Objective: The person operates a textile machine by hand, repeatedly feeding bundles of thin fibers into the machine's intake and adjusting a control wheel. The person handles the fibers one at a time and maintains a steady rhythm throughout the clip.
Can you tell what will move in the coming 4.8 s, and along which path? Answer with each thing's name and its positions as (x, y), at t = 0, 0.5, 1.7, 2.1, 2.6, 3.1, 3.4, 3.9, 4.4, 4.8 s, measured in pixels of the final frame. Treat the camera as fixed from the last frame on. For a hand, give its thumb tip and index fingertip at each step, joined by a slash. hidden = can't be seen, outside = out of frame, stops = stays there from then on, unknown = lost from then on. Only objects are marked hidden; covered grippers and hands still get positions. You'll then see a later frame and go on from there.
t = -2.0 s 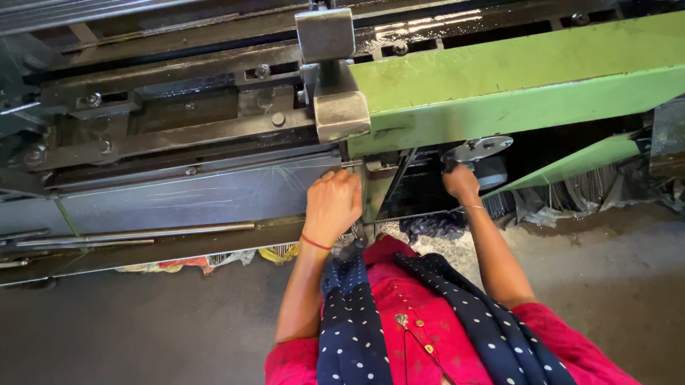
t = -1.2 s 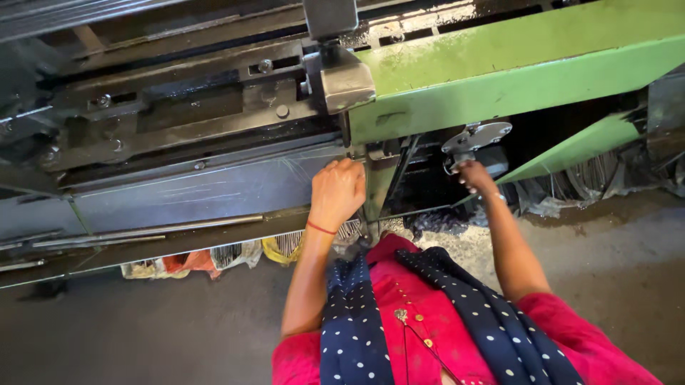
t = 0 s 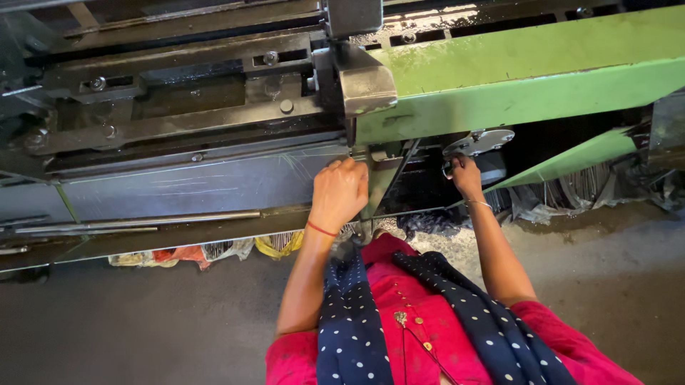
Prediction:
left hand: (361, 178)/(360, 180) (362, 178)/(361, 179) (362, 181)/(363, 181) (363, 190)/(360, 196) stops

